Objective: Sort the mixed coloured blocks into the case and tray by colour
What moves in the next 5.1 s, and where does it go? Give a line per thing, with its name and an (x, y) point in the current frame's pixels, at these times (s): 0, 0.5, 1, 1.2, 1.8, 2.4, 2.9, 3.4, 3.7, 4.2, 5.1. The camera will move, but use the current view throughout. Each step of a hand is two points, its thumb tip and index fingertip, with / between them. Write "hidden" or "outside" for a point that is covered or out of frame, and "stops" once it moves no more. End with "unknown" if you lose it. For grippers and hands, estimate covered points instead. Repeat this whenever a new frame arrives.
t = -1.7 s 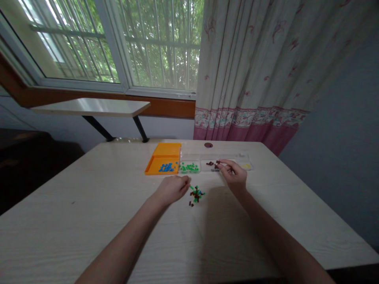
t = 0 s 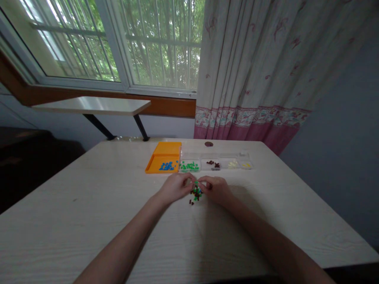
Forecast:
small green block: (196, 183) (197, 179) (191, 167) (190, 166) (184, 162) hidden hidden hidden hidden hidden hidden
small green block: hidden hidden hidden hidden hidden (199, 180) (199, 180) (198, 179) (190, 167) (186, 164) hidden
left hand: (193, 184)/(194, 183) (197, 181)/(196, 179) (188, 169)/(188, 167) (188, 170)/(188, 167) (182, 165)/(181, 163) (190, 174)/(190, 170) (196, 182)/(199, 179) (196, 180)/(196, 178) (189, 171)/(187, 167) (185, 168)/(184, 164) (196, 180)/(197, 179)
right hand: (200, 185)/(199, 183) (202, 182)/(200, 180) (202, 184)/(199, 181) (202, 186)/(197, 183) (202, 187)/(198, 185) (201, 180)/(200, 180) (201, 180)/(200, 181) (202, 179)/(202, 182) (205, 188)/(204, 189) (209, 193)/(204, 192) (203, 181)/(203, 181)

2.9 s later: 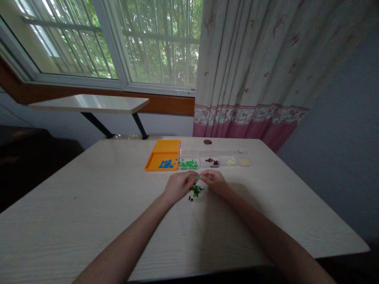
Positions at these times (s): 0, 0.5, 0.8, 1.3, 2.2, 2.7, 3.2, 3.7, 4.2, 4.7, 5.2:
small green block: (198, 177) (198, 176) (189, 165) (186, 161) hidden hidden hidden hidden hidden hidden hidden
small green block: hidden hidden hidden hidden (200, 177) (199, 178) (187, 164) (188, 163) (183, 160) hidden hidden
small brown block: hidden hidden hidden hidden hidden hidden hidden hidden (195, 184) (200, 176) (198, 173)
left hand: (196, 179)/(198, 176) (195, 177)/(196, 175) (188, 168)/(186, 165) (184, 166)/(183, 162) (195, 177)/(196, 176) (197, 180)/(198, 179) (185, 167)/(185, 164) (185, 166)/(185, 165) (181, 161)/(182, 160) (197, 179)/(199, 177) (195, 175)/(196, 174)
right hand: (200, 177)/(199, 178) (201, 176)/(201, 179) (204, 185)/(203, 185) (208, 190)/(203, 189) (202, 178)/(202, 178) (201, 179)/(201, 178) (200, 186)/(196, 184) (198, 188)/(195, 187) (197, 183)/(198, 184) (201, 175)/(203, 178) (202, 175)/(201, 174)

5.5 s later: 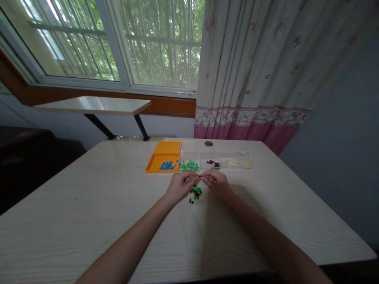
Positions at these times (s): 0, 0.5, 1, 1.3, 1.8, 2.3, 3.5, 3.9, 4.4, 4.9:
small brown block: (200, 176) (207, 169) (216, 163) (217, 160) hidden hidden hidden hidden hidden hidden
small brown block: (195, 185) (195, 185) (195, 185) (195, 185) (195, 186) (198, 178) (222, 158) (221, 158) (218, 159) hidden
small brown block: hidden hidden hidden hidden hidden hidden hidden (193, 191) (192, 190) (195, 175)
left hand: (197, 178)/(197, 177) (196, 178)/(196, 176) (192, 184)/(194, 183) (192, 185)/(195, 184) (191, 185)/(194, 187) (195, 179)/(195, 178) (192, 190)/(188, 188) (191, 192)/(188, 191) (190, 189)/(189, 190) (195, 178)/(195, 181)
right hand: (203, 178)/(202, 177) (211, 171)/(209, 170) (220, 165)/(218, 164) (219, 161)/(218, 161) (217, 165)/(216, 165) (201, 180)/(199, 179) (225, 160)/(224, 159) (225, 161)/(223, 159) (221, 161)/(220, 160) (201, 181)/(197, 175)

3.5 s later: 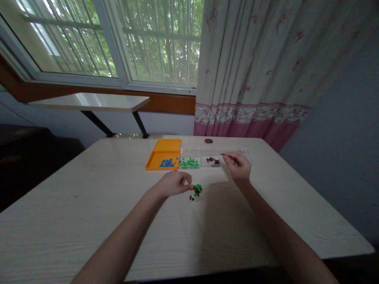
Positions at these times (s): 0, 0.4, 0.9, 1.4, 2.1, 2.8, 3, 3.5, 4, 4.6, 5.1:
small brown block: hidden (193, 188) (192, 187) (195, 172) (202, 170) (218, 159) (218, 159) hidden hidden hidden hidden
left hand: (192, 187)/(188, 186) (191, 189)/(188, 188) (190, 186)/(189, 187) (195, 175)/(195, 178) (195, 175)/(194, 179) (195, 189)/(191, 187) (195, 189)/(191, 187) (192, 183)/(191, 182) (189, 182)/(189, 178) (189, 184)/(192, 179) (193, 177)/(194, 177)
right hand: (225, 157)/(224, 156) (225, 158)/(223, 156) (221, 158)/(220, 157) (201, 178)/(197, 173) (206, 172)/(203, 171) (220, 162)/(219, 160) (219, 162)/(218, 160) (219, 158)/(218, 154) (209, 173)/(206, 173) (202, 181)/(198, 179) (200, 181)/(198, 176)

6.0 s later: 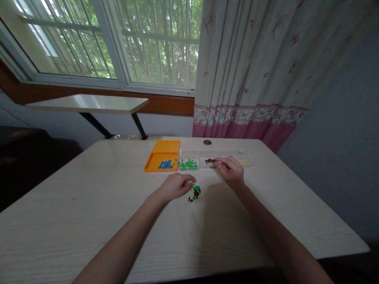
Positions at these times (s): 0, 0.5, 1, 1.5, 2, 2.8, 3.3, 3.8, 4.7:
small green block: hidden hidden hidden (194, 187) (196, 186) (196, 182) (196, 180) (207, 168) (205, 169)
left hand: (191, 184)/(194, 183) (190, 189)/(193, 190) (186, 187)/(194, 186) (187, 188)/(194, 187) (190, 187)/(192, 189) (194, 182)/(195, 184) (196, 178)/(195, 183) (192, 183)/(194, 184) (196, 191)/(196, 190)
right hand: (216, 164)/(214, 161) (219, 161)/(217, 159) (218, 159)/(218, 157) (213, 166)/(211, 165) (203, 177)/(201, 176) (200, 185)/(198, 182) (200, 182)/(198, 179) (210, 171)/(207, 167) (206, 171)/(204, 168)

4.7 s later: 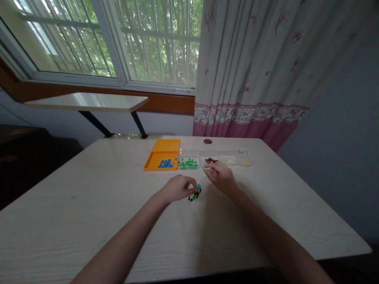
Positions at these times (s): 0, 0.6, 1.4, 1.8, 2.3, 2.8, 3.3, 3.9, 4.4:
small green block: (197, 188) (195, 179) (197, 176) (206, 167) (198, 178) (195, 171) (189, 164) (187, 163) (181, 160)
left hand: (196, 190)/(196, 189) (193, 182)/(194, 180) (194, 182)/(194, 181) (195, 186)/(195, 183) (196, 179)/(196, 176) (192, 174)/(192, 171) (187, 168)/(186, 165) (185, 166)/(184, 164) (181, 165)/(179, 161)
right hand: (206, 170)/(205, 167) (200, 163)/(198, 160) (199, 178)/(199, 177) (208, 168)/(206, 171) (201, 176)/(201, 181) (202, 178)/(203, 181) (204, 185)/(201, 185) stops

